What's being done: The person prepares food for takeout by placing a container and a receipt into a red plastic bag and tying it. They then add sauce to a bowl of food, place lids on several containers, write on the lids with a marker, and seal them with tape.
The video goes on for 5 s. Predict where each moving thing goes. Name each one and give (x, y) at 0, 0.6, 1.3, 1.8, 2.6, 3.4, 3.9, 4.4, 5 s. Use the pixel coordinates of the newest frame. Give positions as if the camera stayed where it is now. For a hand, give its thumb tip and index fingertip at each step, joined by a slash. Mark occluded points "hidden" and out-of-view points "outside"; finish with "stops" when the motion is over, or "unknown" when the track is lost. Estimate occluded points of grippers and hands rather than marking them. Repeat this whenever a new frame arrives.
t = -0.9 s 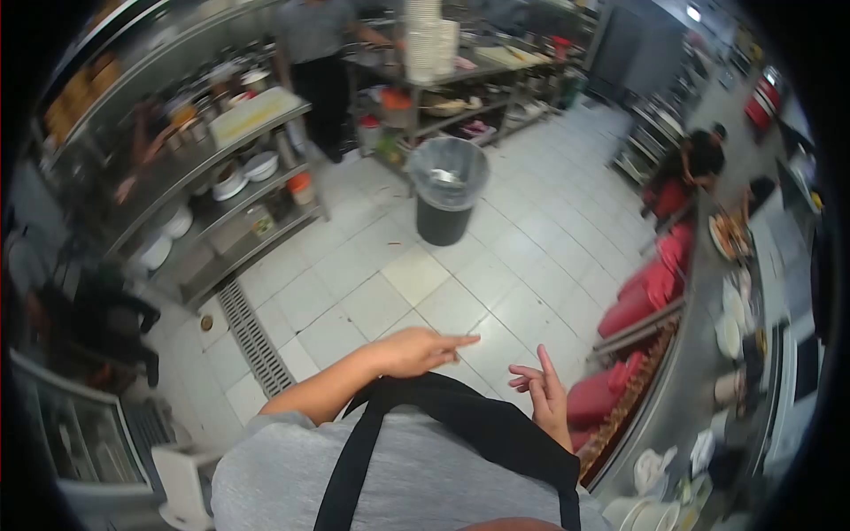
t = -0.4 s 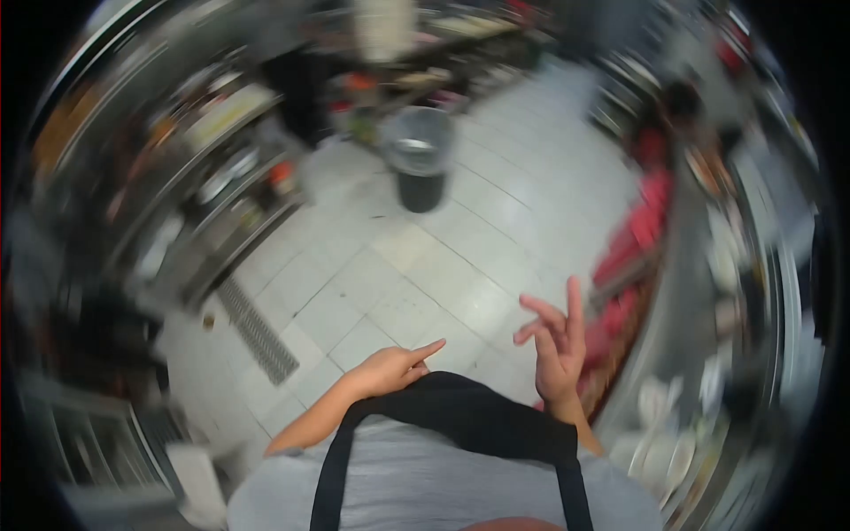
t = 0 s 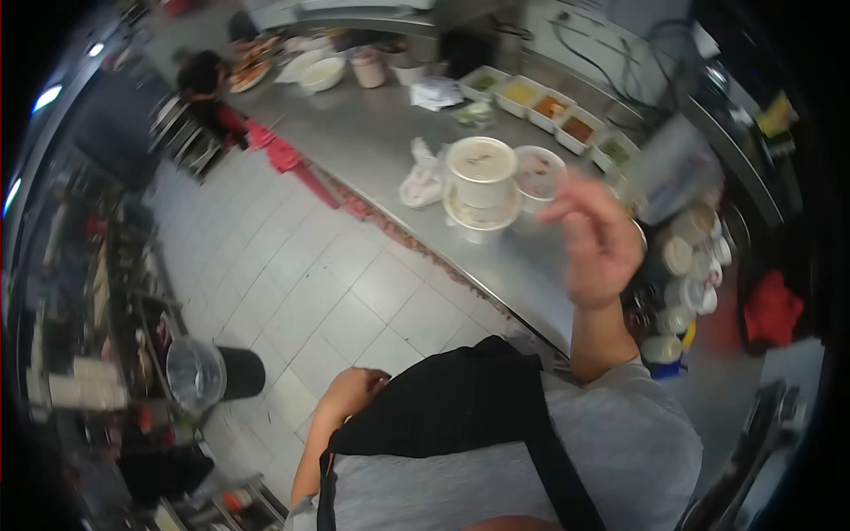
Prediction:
left hand: (381, 386)/(385, 356) (322, 404)/(328, 387) outside (277, 518)/(246, 521) (326, 493)/(315, 490) (317, 498)/(290, 488) (420, 402)/(409, 384) (419, 410)/(421, 401) (416, 439)/(415, 424)
right hand: (555, 217)/(568, 168) (458, 350)/(464, 315) (215, 402)/(184, 376) (260, 396)/(247, 360) (304, 427)/(279, 395) (348, 455)/(343, 452) (483, 310)/(482, 285) (441, 294)/(443, 276) (433, 234)/(443, 229)

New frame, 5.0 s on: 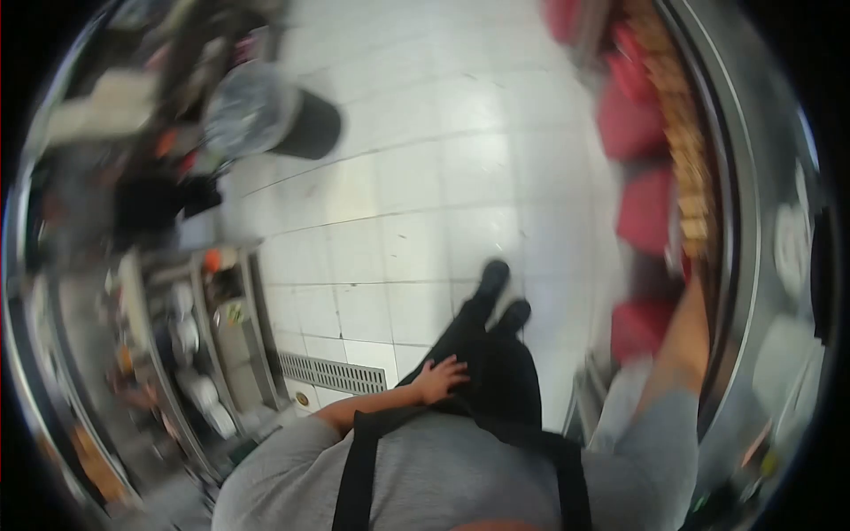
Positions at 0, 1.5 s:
left hand: (453, 398)/(466, 380) (418, 354)/(417, 329)
right hand: (687, 217)/(693, 218) (637, 256)/(650, 260)

